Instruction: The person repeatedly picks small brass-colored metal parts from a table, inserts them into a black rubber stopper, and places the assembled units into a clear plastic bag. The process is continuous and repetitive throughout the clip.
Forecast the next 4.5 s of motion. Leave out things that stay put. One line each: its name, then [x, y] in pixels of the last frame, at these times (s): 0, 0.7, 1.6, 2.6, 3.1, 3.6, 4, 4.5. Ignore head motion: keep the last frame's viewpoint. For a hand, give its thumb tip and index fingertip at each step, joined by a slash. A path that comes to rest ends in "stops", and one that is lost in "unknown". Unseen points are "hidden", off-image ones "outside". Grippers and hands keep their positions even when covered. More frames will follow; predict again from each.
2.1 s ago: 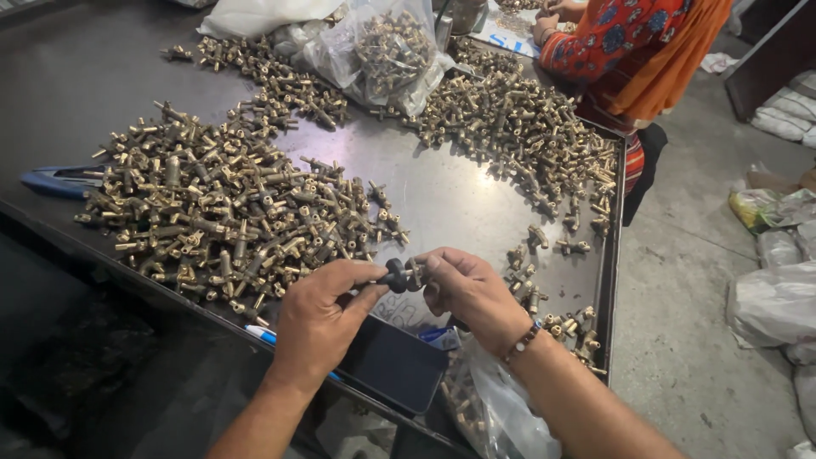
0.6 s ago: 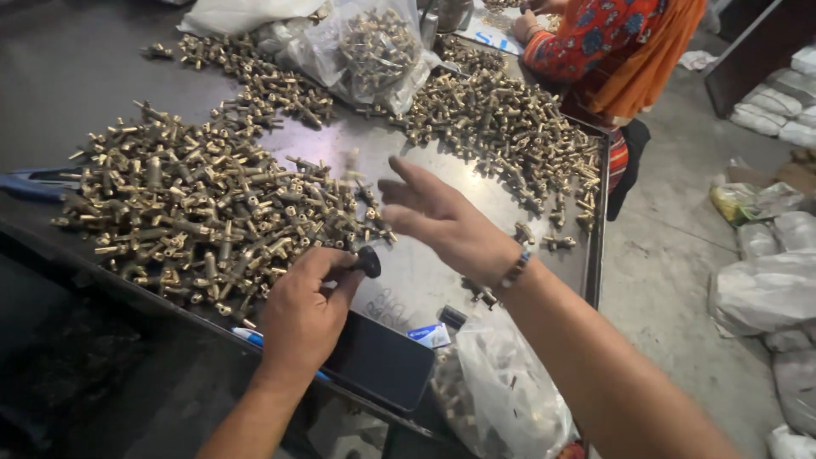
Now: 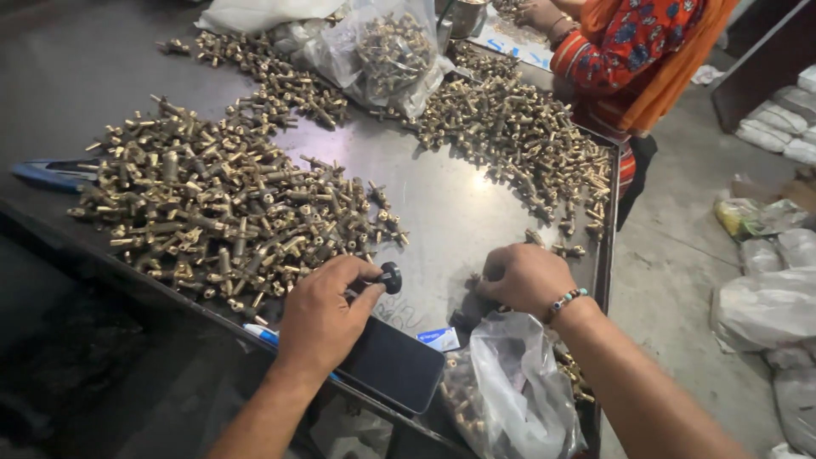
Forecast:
black round rubber stopper: [389, 277] [388, 271] [392, 277] [355, 253] [371, 266] [378, 273] [386, 282] [383, 280]
small brass valve part: [477, 282] [420, 264] [412, 275] [413, 224] hidden hidden hidden hidden
small brass valve part: [534, 237] [534, 237] [534, 237] [534, 237] [523, 231] [512, 225] [493, 213] [402, 233]
left hand: [379, 288]/[373, 273] [378, 282]/[375, 269] [381, 288]/[378, 269] [350, 268]/[342, 256] [367, 276]/[358, 262] [373, 284]/[366, 269] [379, 292]/[376, 274] [343, 266]/[343, 258]
right hand: [480, 295]/[490, 279] [430, 266]/[424, 252] [418, 285]/[413, 274] [419, 215]/[411, 218] [493, 222]/[494, 205] [499, 225]/[520, 221] [483, 226]/[492, 220] [408, 255]/[407, 236]

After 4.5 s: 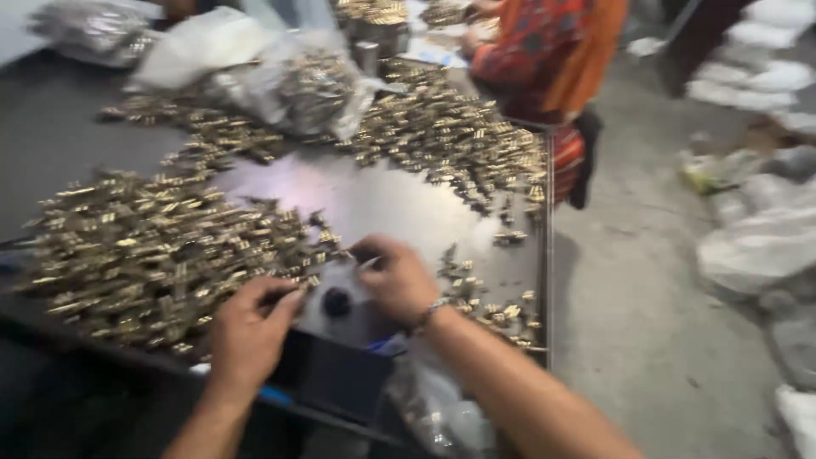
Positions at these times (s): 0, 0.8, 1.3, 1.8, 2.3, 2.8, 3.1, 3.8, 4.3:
black round rubber stopper: [335, 302] [341, 299] [244, 315] [251, 337] [277, 288] [298, 259] [297, 259] [306, 262] [305, 270]
small brass valve part: [344, 254] [367, 247] [356, 249] [345, 250] [334, 251] [325, 256] [326, 258] [328, 258] [324, 265]
left hand: [290, 297]/[290, 288] [345, 303]/[342, 293] [237, 317]/[239, 305] [239, 356]/[249, 324] [266, 298]/[267, 275] [285, 269]/[279, 254] [284, 267]/[276, 252] [294, 271]/[289, 252] [293, 275]/[297, 271]
right hand: [355, 273]/[352, 255] [365, 255]/[362, 239] [316, 307]/[295, 289] [320, 300]/[315, 286] [345, 261]/[339, 245] [340, 249]/[333, 261] [343, 249]/[337, 262] [341, 253]/[332, 263] [331, 271]/[323, 264]

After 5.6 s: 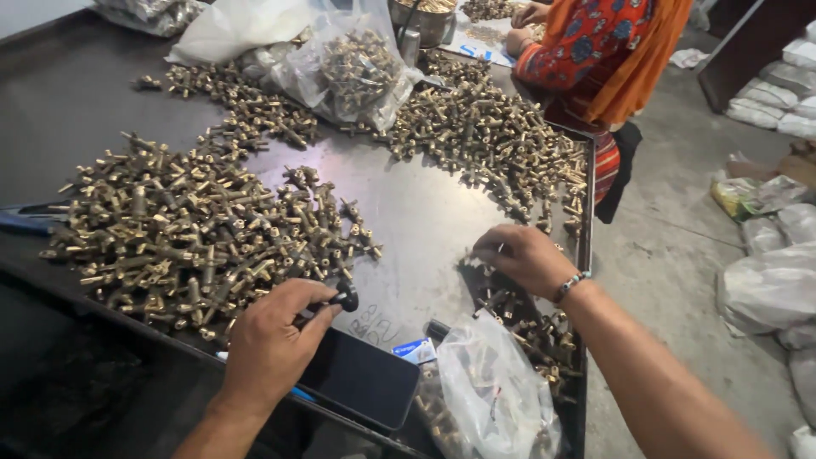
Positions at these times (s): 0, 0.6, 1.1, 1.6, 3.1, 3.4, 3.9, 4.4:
black round rubber stopper: [345, 296] [388, 274] [380, 293] [382, 285] [373, 290] [376, 287] [374, 285] [372, 291]
small brass valve part: [474, 259] [413, 276] [399, 291] [397, 277] hidden hidden hidden hidden
small brass valve part: hidden hidden hidden hidden [476, 276] [434, 249] [399, 278] [392, 291]
left hand: [332, 309]/[326, 294] [375, 287]/[373, 268] [368, 293]/[372, 288] [373, 299]/[367, 285] [362, 302]/[354, 287] [365, 300]/[356, 286] [365, 297]/[358, 282] [360, 297]/[363, 290]
right hand: [479, 264]/[475, 255] [429, 279]/[420, 273] [410, 299]/[405, 286] [410, 269]/[403, 274] [487, 279]/[475, 271] [441, 257]/[441, 237] [412, 272]/[403, 277] [393, 293]/[386, 286]

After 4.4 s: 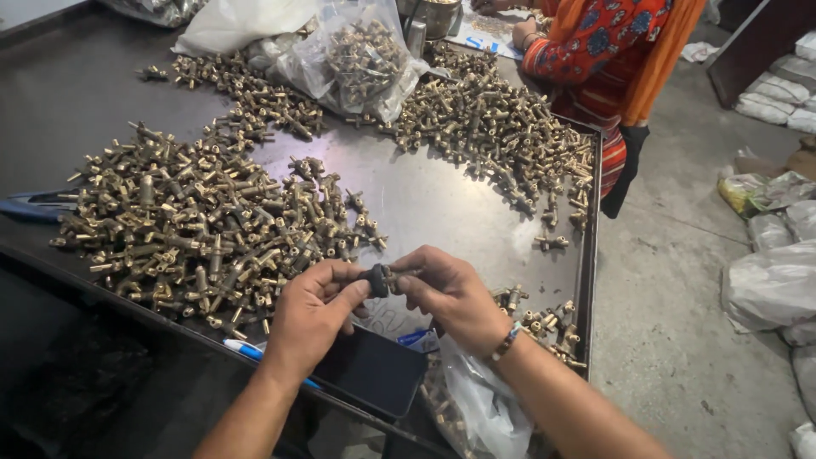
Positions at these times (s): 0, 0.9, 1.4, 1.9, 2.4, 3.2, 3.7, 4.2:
black round rubber stopper: [377, 280] [381, 282] [398, 291] [389, 285] [383, 273] stops
small brass valve part: [398, 280] [464, 228] hidden hidden hidden hidden hidden hidden
small brass valve part: hidden hidden [516, 293] [475, 217] [408, 245] [397, 267] [396, 267] [400, 275]
left hand: [366, 285]/[369, 279] [373, 294]/[364, 281] [387, 304]/[381, 289] [380, 299]/[372, 283] [372, 285]/[363, 271] stops
right hand: [399, 283]/[392, 275] [465, 241]/[451, 221] [526, 308]/[510, 288] [482, 222]/[470, 216] [410, 249]/[402, 231] [407, 254]/[409, 258] [406, 257]/[408, 260] [403, 259]/[400, 266]

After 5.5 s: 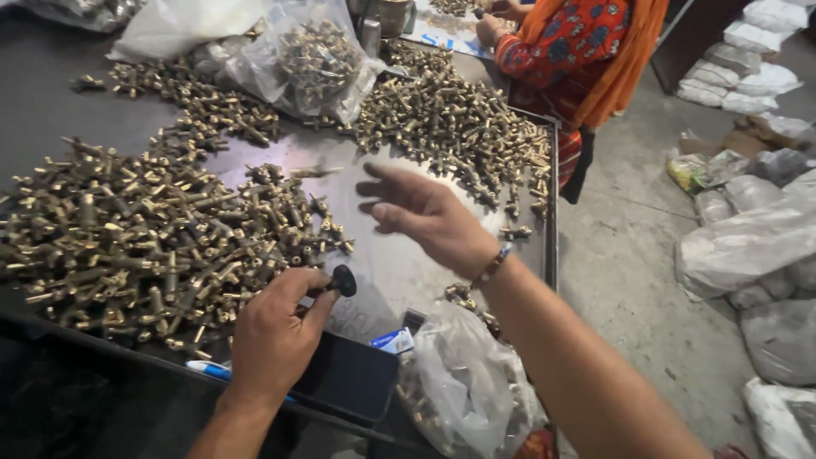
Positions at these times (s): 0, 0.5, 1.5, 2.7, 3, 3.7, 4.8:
black round rubber stopper: [343, 280] [352, 290] [348, 285] [311, 266] [332, 278] [346, 292] [347, 293]
small brass valve part: hidden [456, 287] [370, 285] [347, 208] hidden hidden hidden
left hand: [333, 294]/[323, 281] [342, 303]/[331, 288] [338, 298]/[334, 283] [305, 280]/[298, 269] [319, 292]/[314, 278] [334, 306]/[329, 289] [334, 308]/[330, 288]
right hand: [381, 208]/[366, 170] [468, 295]/[464, 281] [378, 296]/[370, 287] [372, 221]/[364, 201] [402, 297]/[396, 274] [466, 313]/[443, 277] [436, 226]/[442, 218]

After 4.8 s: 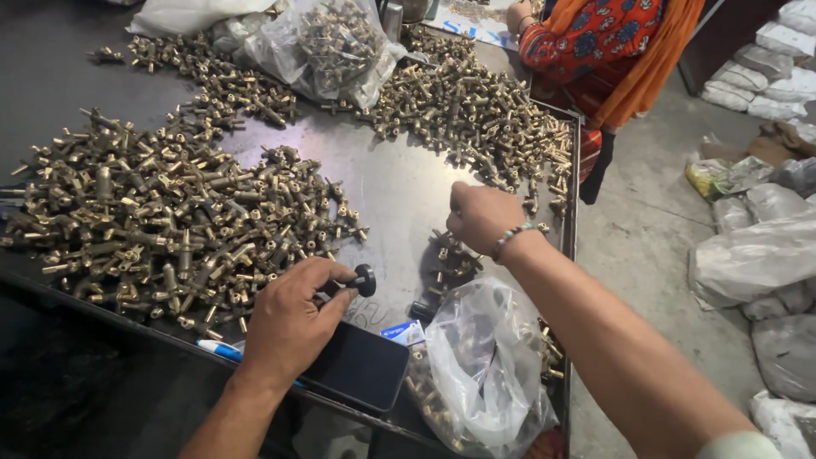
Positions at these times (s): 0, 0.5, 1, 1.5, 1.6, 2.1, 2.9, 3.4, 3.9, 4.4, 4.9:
black round rubber stopper: [363, 279] [346, 259] [349, 263] [339, 259] [344, 260] [350, 262] [347, 266] [360, 280] [336, 263] [342, 267] [343, 267]
small brass valve part: [456, 212] [368, 232] [376, 254] [377, 250] [378, 254] [381, 255] [375, 259] [381, 278] [341, 196] hidden hidden
small brass valve part: hidden hidden hidden hidden hidden hidden hidden hidden hidden [438, 238] [378, 253]
left hand: [350, 294]/[346, 274] [336, 274]/[328, 260] [339, 275]/[333, 264] [331, 271]/[325, 257] [332, 271]/[327, 258] [342, 275]/[339, 263] [330, 269]/[337, 264] [346, 295]/[344, 281] [327, 274]/[315, 262] [333, 281]/[322, 266] [331, 280]/[325, 267]
right hand: [455, 216]/[461, 208] [398, 240]/[384, 229] [395, 240]/[385, 254] [390, 252]/[383, 245] [388, 255]/[381, 247] [389, 262]/[379, 249] [381, 270]/[373, 253] [390, 268]/[385, 272] [382, 214]/[370, 173] [440, 240]/[443, 233] [393, 262]/[384, 252]

